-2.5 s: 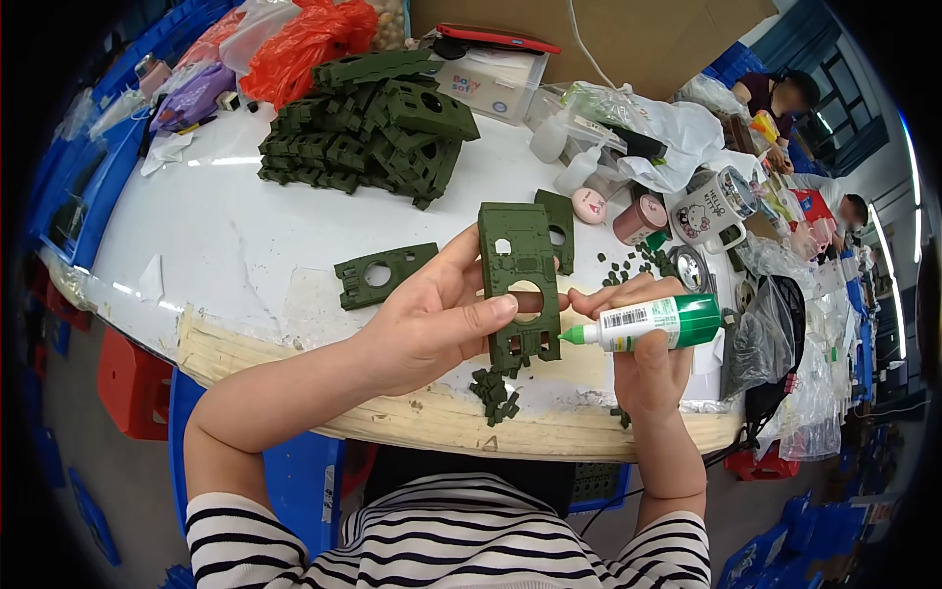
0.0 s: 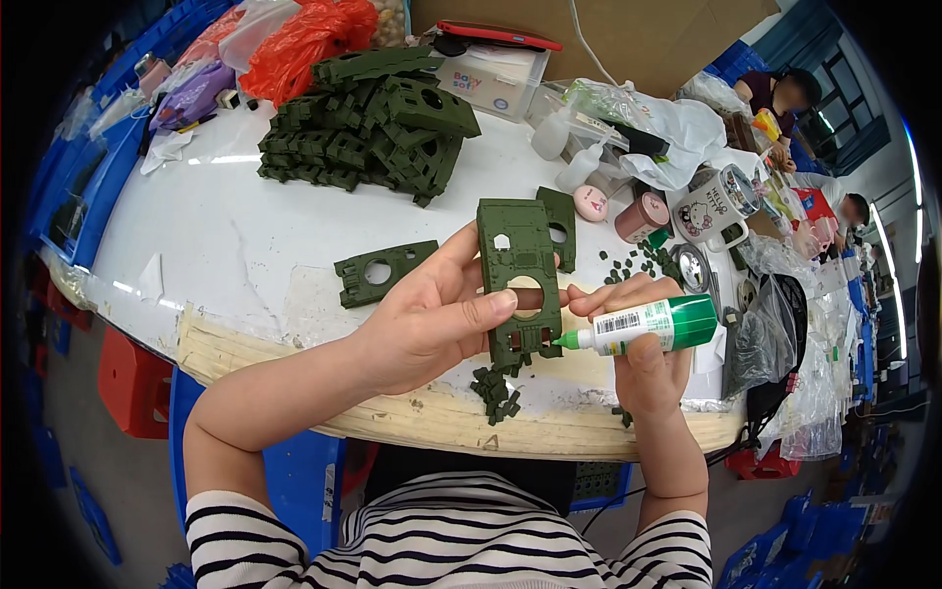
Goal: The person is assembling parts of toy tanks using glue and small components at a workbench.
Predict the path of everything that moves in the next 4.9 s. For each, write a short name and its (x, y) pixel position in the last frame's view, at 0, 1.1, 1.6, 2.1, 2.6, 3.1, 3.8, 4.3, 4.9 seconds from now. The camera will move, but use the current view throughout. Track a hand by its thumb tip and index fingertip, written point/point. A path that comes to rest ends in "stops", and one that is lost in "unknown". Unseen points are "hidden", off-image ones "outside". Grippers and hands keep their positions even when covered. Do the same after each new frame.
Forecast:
white and green glue bottle: hidden (677, 294) (682, 299) (714, 305) (688, 303) stops
green toy tank hull: (384, 272) (384, 272) (394, 269) (594, 306) (577, 305) stops

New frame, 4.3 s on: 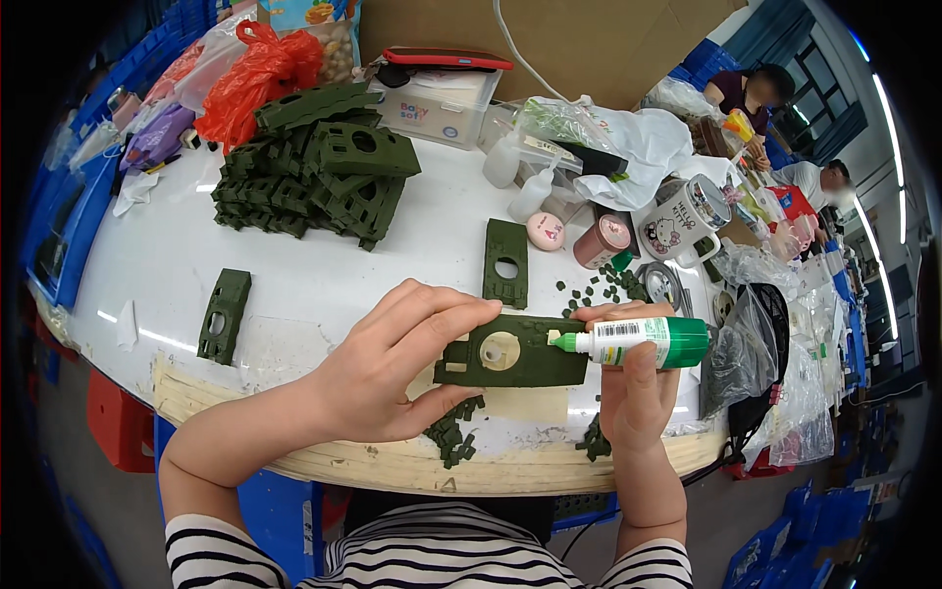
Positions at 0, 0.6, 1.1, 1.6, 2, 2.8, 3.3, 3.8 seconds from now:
white and green glue bottle: (636, 342) (633, 342) (633, 342) (641, 333) (639, 363) (589, 376) stops
green toy tank hull: (512, 352) (512, 351) (511, 351) (500, 337) (496, 389) (504, 415) stops
left hand: (467, 387)/(497, 307) (467, 389)/(497, 309) (468, 389)/(498, 309) (461, 379)/(457, 244) (472, 361)/(510, 306) (489, 392)/(527, 348) (491, 394)/(531, 350) (490, 395)/(534, 352)
right hand: (639, 349)/(617, 315) (633, 348)/(612, 316) (630, 346)/(613, 315) (687, 333)/(624, 322) (668, 384)/(613, 334) (580, 400)/(556, 346) stops

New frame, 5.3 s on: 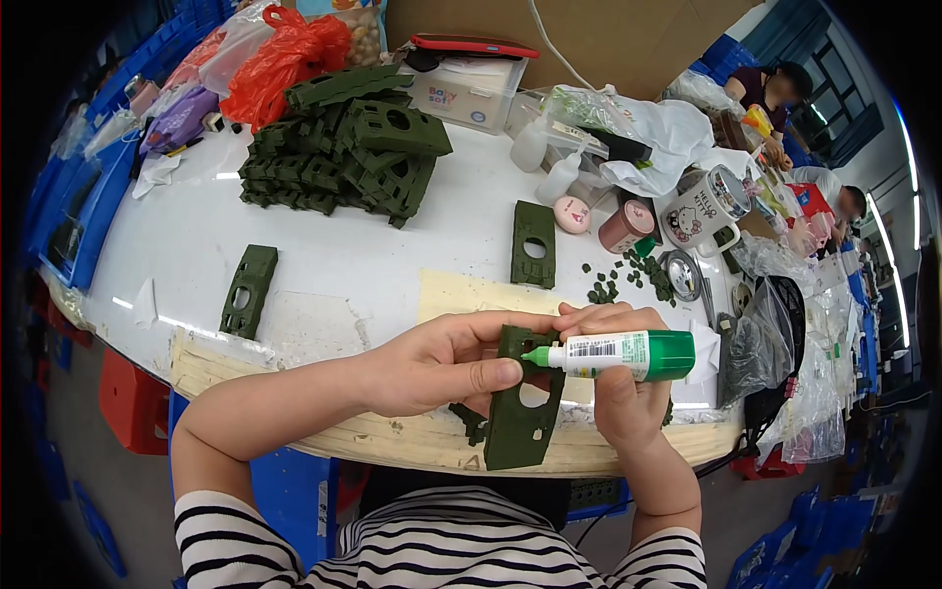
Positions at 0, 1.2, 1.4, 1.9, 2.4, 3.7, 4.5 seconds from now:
white and green glue bottle: (615, 355) (647, 339) (647, 339) (647, 339) (649, 339) (674, 316) (672, 326)
green toy tank hull: (524, 396) (523, 394) (523, 394) (523, 394) (524, 393) (513, 378) (273, 287)
left hand: (518, 363)/(552, 324) (517, 357)/(552, 315) (517, 357)/(552, 315) (518, 359)/(552, 313) (519, 356)/(553, 314) (504, 363)/(536, 266) (296, 313)/(247, 263)
right hand: (600, 375)/(581, 327) (650, 353)/(621, 314) (648, 354)/(619, 315) (648, 354)/(619, 315) (658, 353)/(624, 320) (713, 311)/(657, 294) (712, 326)/(649, 309)

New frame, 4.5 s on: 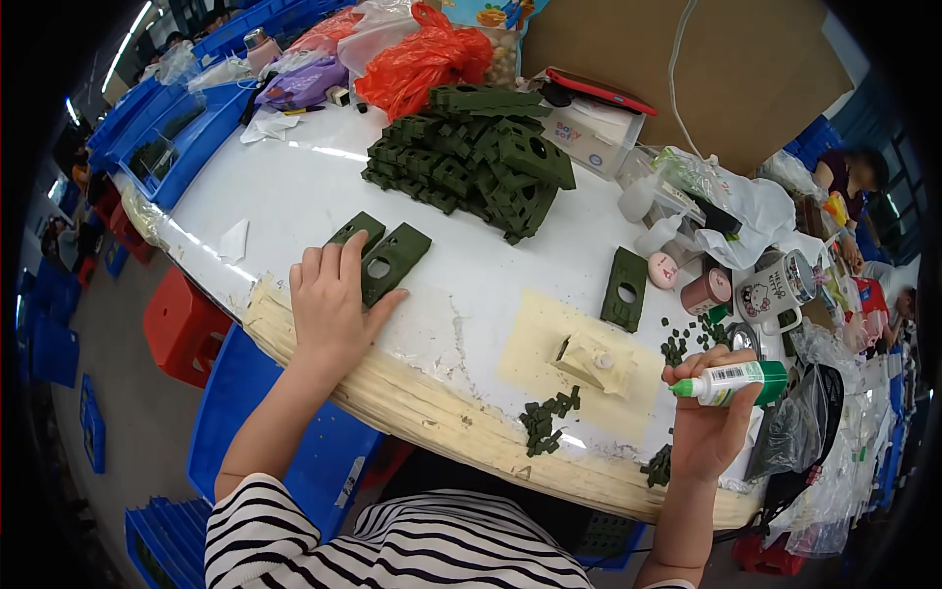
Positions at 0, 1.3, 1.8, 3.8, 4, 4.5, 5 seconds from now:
white and green glue bottle: (732, 384) (727, 386) (720, 387) (718, 390) (724, 383) (722, 384) (702, 393)
green toy tank hull: (533, 155) (619, 375) (619, 375) (620, 374) (619, 372) (615, 334) (597, 422)
left hand: (395, 295)/(362, 235) (588, 410)/(637, 339) (589, 410)/(637, 339) (590, 410)/(638, 338) (590, 406)/(637, 336) (603, 364)/(609, 267) (599, 405)/(636, 361)
right hand: (764, 390)/(716, 366) (728, 395)/(709, 357) (711, 391)/(703, 360) (709, 393)/(703, 365) (734, 393)/(712, 362) (745, 394)/(710, 364) (699, 411)/(685, 364)

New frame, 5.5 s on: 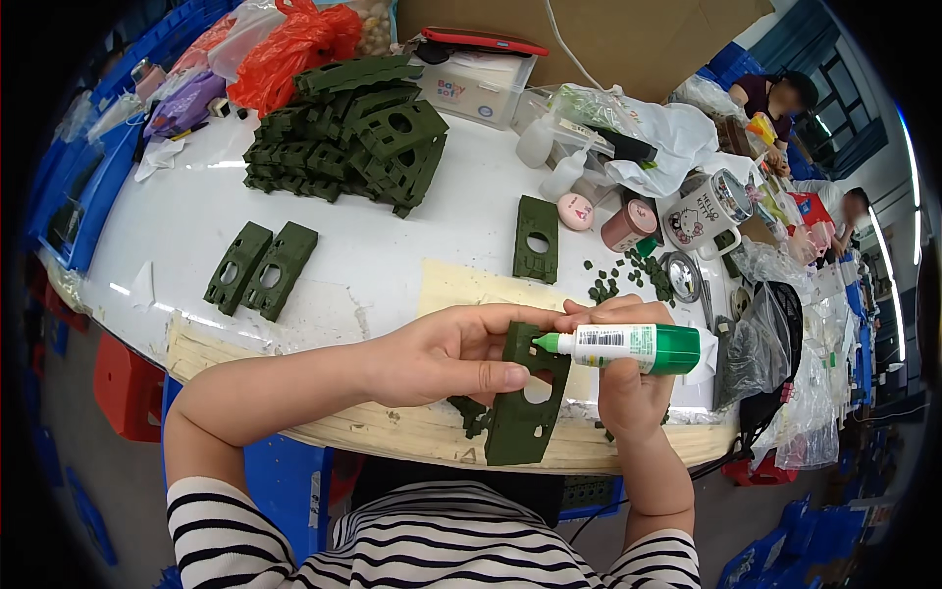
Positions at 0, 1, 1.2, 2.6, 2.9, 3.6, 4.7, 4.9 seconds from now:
white and green glue bottle: (623, 346) (627, 343) (623, 348) (665, 336) (655, 340) (650, 340) stops
right hand: (611, 369)/(593, 316) (624, 362)/(595, 316) (630, 371)/(597, 318) (690, 349)/(641, 305) (668, 358)/(632, 312) (653, 348)/(626, 312) (658, 359)/(624, 315) (656, 360)/(623, 316)

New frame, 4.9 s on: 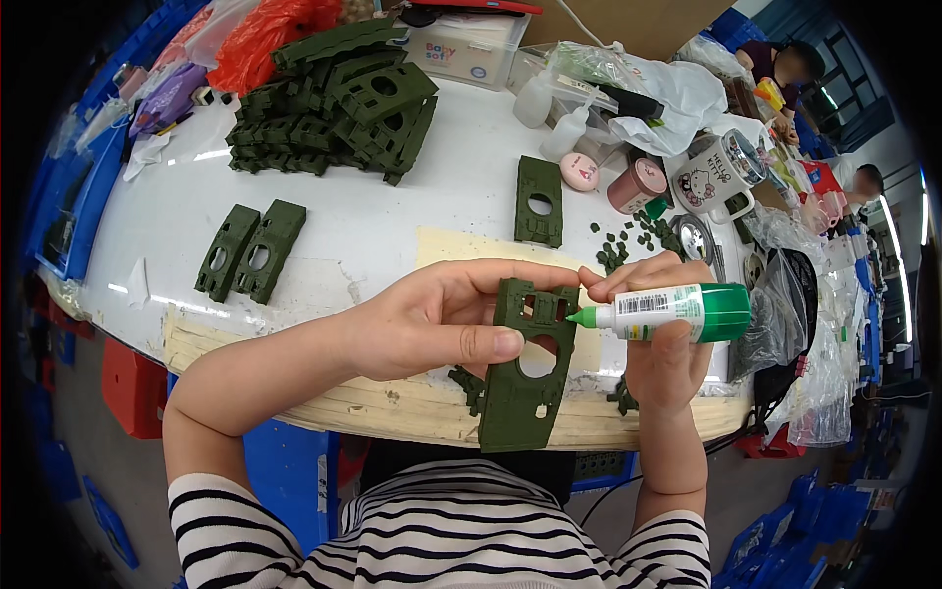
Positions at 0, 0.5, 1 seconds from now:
white and green glue bottle: (664, 312) (692, 282) (697, 290)
green toy tank hull: (528, 365) (534, 366) (328, 303)
left hand: (527, 340)/(573, 276) (527, 360)/(563, 253) (333, 331)/(265, 261)
right hand: (674, 331)/(635, 281) (739, 282)/(672, 259) (743, 291)/(674, 269)

